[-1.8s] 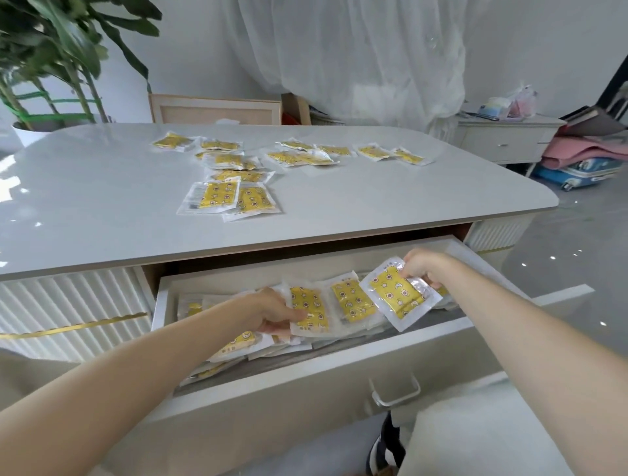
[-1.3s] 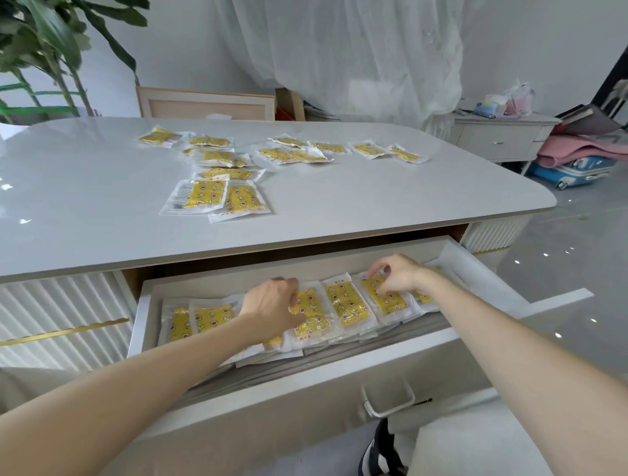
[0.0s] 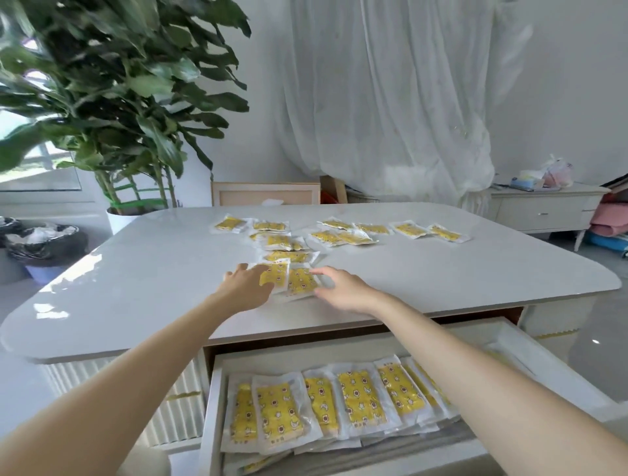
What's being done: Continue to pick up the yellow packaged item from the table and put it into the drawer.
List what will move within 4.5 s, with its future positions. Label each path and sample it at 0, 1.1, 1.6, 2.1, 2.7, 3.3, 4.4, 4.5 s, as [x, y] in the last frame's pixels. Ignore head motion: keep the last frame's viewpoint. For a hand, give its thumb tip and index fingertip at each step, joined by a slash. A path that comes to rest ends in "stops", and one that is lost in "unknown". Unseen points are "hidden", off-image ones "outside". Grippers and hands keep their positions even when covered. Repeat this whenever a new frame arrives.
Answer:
yellow packet: [273, 276] [227, 268] [229, 269] [236, 285] [253, 301] [348, 351] [332, 389] [332, 398]
yellow packet: [302, 281] [291, 253] [295, 273] [293, 277] [301, 277] [377, 294] [392, 351] [390, 351]
yellow packet: [289, 257] [281, 263] [289, 284] [304, 295] [309, 299] [407, 322] [413, 386] [410, 388]
left hand: [270, 282]/[268, 265] [222, 269]/[220, 264] [224, 269]/[218, 260] [226, 273]/[229, 262] [254, 302]/[245, 296] [336, 341]/[333, 330] [316, 384]/[312, 356] [353, 380]/[351, 378]
right hand: [315, 287]/[309, 269] [294, 252]/[303, 253] [295, 273]/[308, 266] [296, 269]/[315, 259] [287, 287]/[317, 276] [371, 306]/[381, 297] [392, 361]/[396, 359] [389, 361]/[393, 356]

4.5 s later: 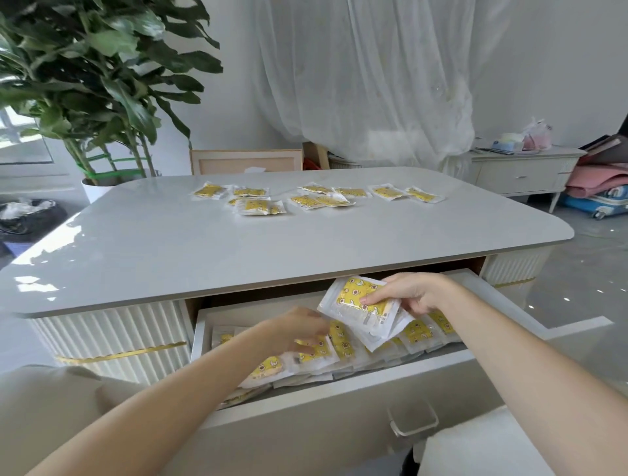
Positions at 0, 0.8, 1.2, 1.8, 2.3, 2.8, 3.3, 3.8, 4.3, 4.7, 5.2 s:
yellow packet: [361, 300] [416, 308] [442, 305] [453, 320] [438, 313] [441, 319] [407, 316] stops
yellow packet: [379, 332] [359, 324] [387, 333] [406, 322] [406, 326] [406, 326] [406, 326] hidden hidden hidden hidden
yellow packet: [256, 206] [256, 206] [256, 206] [256, 206] [256, 206] [256, 206] [256, 206] [256, 206] [256, 203] [256, 208] [249, 236]
yellow packet: [276, 209] [276, 209] [276, 209] [276, 209] [276, 209] [276, 209] [276, 209] [276, 209] [275, 207] [274, 213] [268, 240]
yellow packet: [237, 202] [237, 202] [237, 202] [237, 202] [237, 202] [237, 202] [237, 202] [237, 202] [238, 197] [240, 200] [234, 218]
yellow packet: [306, 200] [306, 200] [306, 200] [306, 200] [306, 200] [306, 200] [306, 200] [306, 200] [303, 199] [297, 206] [291, 230]
yellow packet: [332, 200] [332, 200] [332, 200] [332, 200] [332, 200] [332, 200] [332, 200] [332, 200] [334, 201] [324, 203] [324, 222]
left hand: [327, 328]/[327, 327] [338, 315]/[333, 302] [365, 307]/[365, 294] [385, 300]/[390, 298] [386, 309]/[389, 296] [372, 317]/[378, 305] [313, 267]/[321, 268] [275, 221]/[273, 202] [280, 206]/[273, 196] [282, 214]/[275, 207] [277, 249]/[271, 235]
right hand: [360, 309]/[364, 305] [404, 309]/[410, 309] [436, 303]/[458, 290] [410, 300]/[416, 305] [439, 314]/[452, 307] [411, 303]/[406, 295] [361, 257]/[354, 255] [323, 219]/[328, 204] [293, 201]/[306, 193] [293, 208]/[298, 203] [288, 236]/[291, 227]

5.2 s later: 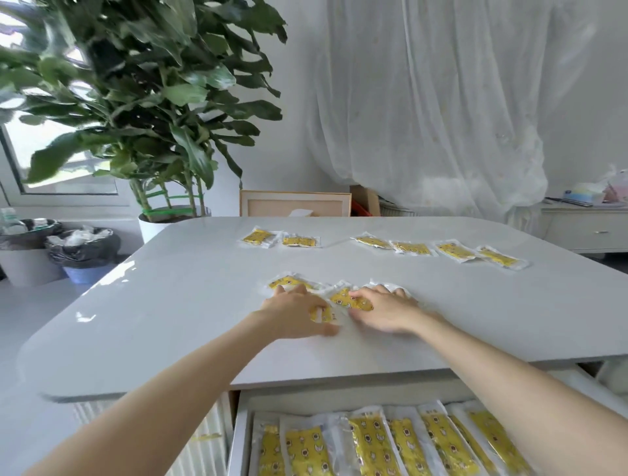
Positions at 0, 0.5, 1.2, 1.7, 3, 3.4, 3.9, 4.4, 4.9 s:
yellow packet: [304, 306] [297, 333] [261, 320] [269, 321] [326, 446] [334, 462] stops
yellow packet: [327, 315] [326, 343] [303, 343] [309, 341] [460, 444] [469, 460] [463, 448] stops
yellow packet: [289, 285] [302, 313] [302, 313] [302, 313] [302, 313] [302, 313] [302, 313] [312, 308] [297, 342]
yellow packet: [351, 299] [356, 307] [364, 320] stops
yellow packet: [392, 294] [410, 319] [410, 319] [410, 319] [410, 319] [410, 319] [410, 319] [405, 316] [388, 296]
left hand: [339, 329]/[328, 305] [301, 342]/[300, 313] [256, 329]/[264, 305] [266, 325]/[273, 304] [304, 446]/[306, 405] outside/[354, 442] [357, 370]/[353, 367] [316, 313]/[312, 291] [321, 345]/[302, 313]
right hand: [348, 309]/[349, 294] [315, 341]/[316, 318] [294, 363]/[322, 329] [304, 367]/[318, 329] [489, 441]/[487, 417] [456, 475]/[428, 430] [425, 337]/[416, 328] [413, 321]/[420, 309] [387, 294]/[396, 293]

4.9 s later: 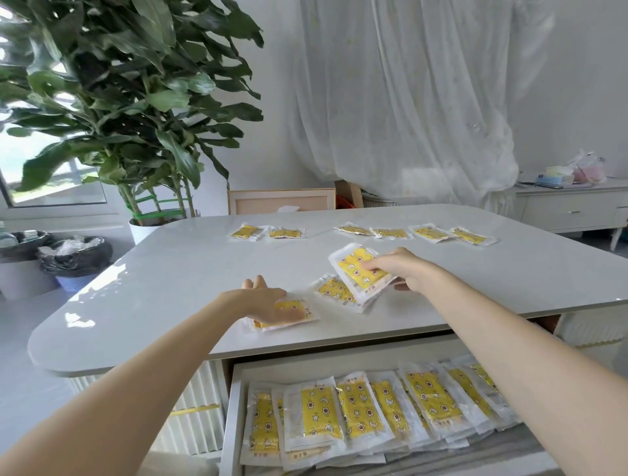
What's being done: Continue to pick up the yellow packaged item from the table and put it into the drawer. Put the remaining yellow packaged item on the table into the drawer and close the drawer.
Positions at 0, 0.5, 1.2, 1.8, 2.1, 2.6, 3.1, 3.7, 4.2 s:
yellow packet: [282, 314] [274, 316] [354, 426] [384, 393] [399, 399] [405, 407] [404, 408] [405, 410] hidden
yellow packet: [338, 292] [346, 311] [459, 442] [471, 374] [482, 384] [482, 384] [482, 384] [482, 384] hidden
yellow packet: [361, 270] [339, 296] [458, 395] [497, 367] [516, 359] [530, 372] [529, 385] [552, 385] hidden
left hand: [303, 315]/[286, 291] [298, 321]/[275, 304] [375, 409]/[350, 400] [383, 380]/[375, 388] [382, 390]/[347, 356] [417, 432]/[420, 383] [408, 422]/[417, 386] [385, 305]/[393, 293] [380, 263]/[381, 243]
right hand: [360, 268]/[370, 268] [330, 298]/[348, 296] [447, 393]/[450, 386] [489, 363]/[509, 347] [515, 351]/[530, 345] [540, 358]/[532, 331] [509, 370]/[484, 354] [463, 289]/[450, 279] [435, 244]/[441, 234]

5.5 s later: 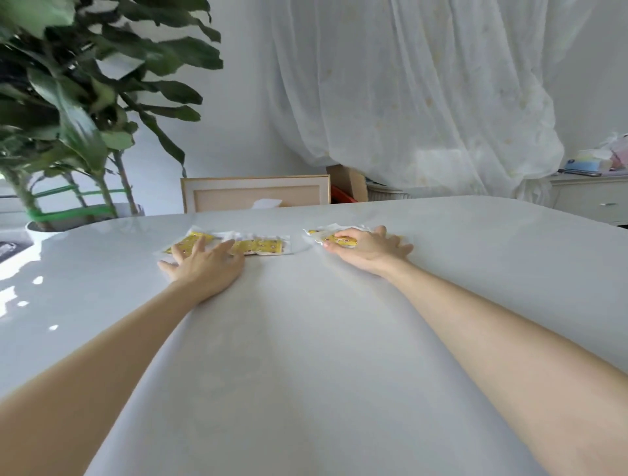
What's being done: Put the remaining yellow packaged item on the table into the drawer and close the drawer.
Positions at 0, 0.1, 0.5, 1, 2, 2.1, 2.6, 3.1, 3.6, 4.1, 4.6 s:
yellow packet: [190, 244] [190, 243] [202, 251] [237, 273] [230, 326] [224, 344] [278, 398] stops
yellow packet: [258, 246] [258, 246] [267, 265] [250, 311] [253, 360] [247, 384] outside outside outside outside outside
yellow packet: [319, 233] [316, 232] [323, 231] [324, 236] [325, 290] [329, 304] [342, 331] stops
yellow packet: hidden hidden hidden [340, 272] hidden hidden hidden outside stops
yellow packet: [343, 240] [341, 240] [332, 259] [330, 315] [324, 400] [334, 430] outside outside outside outside outside
left hand: [238, 253]/[237, 239] [240, 254]/[242, 239] [253, 276]/[250, 260] [246, 275]/[239, 279] [262, 340]/[247, 316] [254, 365]/[244, 335] outside/[139, 462] outside outside outside outside
right hand: [324, 243]/[341, 236] [319, 243]/[334, 237] [310, 267]/[318, 257] [310, 234]/[316, 232] [307, 313]/[305, 292] [312, 332]/[306, 308] outside/[309, 433] outside unknown

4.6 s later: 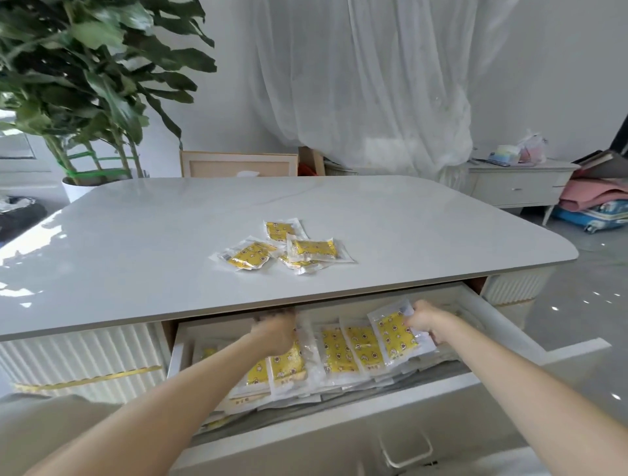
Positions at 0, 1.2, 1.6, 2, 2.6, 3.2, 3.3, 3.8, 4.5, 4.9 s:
yellow packet: [250, 255] [250, 255] [254, 255] [258, 255] [251, 273] [249, 267] [244, 260] [247, 267] [228, 384] [228, 368]
yellow packet: [299, 263] [299, 263] [299, 263] [299, 263] [299, 263] [299, 263] [298, 268] [293, 293] [298, 437] [337, 401]
yellow packet: [315, 248] [315, 248] [315, 248] [301, 251] [304, 258] [314, 239] [319, 258] [307, 267] [326, 366] [339, 349]
left hand: [291, 330]/[290, 315] [315, 363]/[316, 344] [282, 266]/[277, 268] [248, 261]/[253, 246] [261, 275]/[250, 268] [245, 270]/[251, 253] [240, 263]/[245, 246] [242, 266]/[248, 251] [210, 385]/[238, 370] [199, 357]/[209, 341]
right hand: [406, 322]/[413, 317] [360, 338]/[349, 329] [326, 269]/[323, 260] [282, 267]/[285, 257] [283, 274]/[319, 245] [302, 253]/[333, 228] [311, 266]/[334, 249] [302, 272]/[325, 258] [330, 371]/[333, 362] [339, 355]/[351, 341]

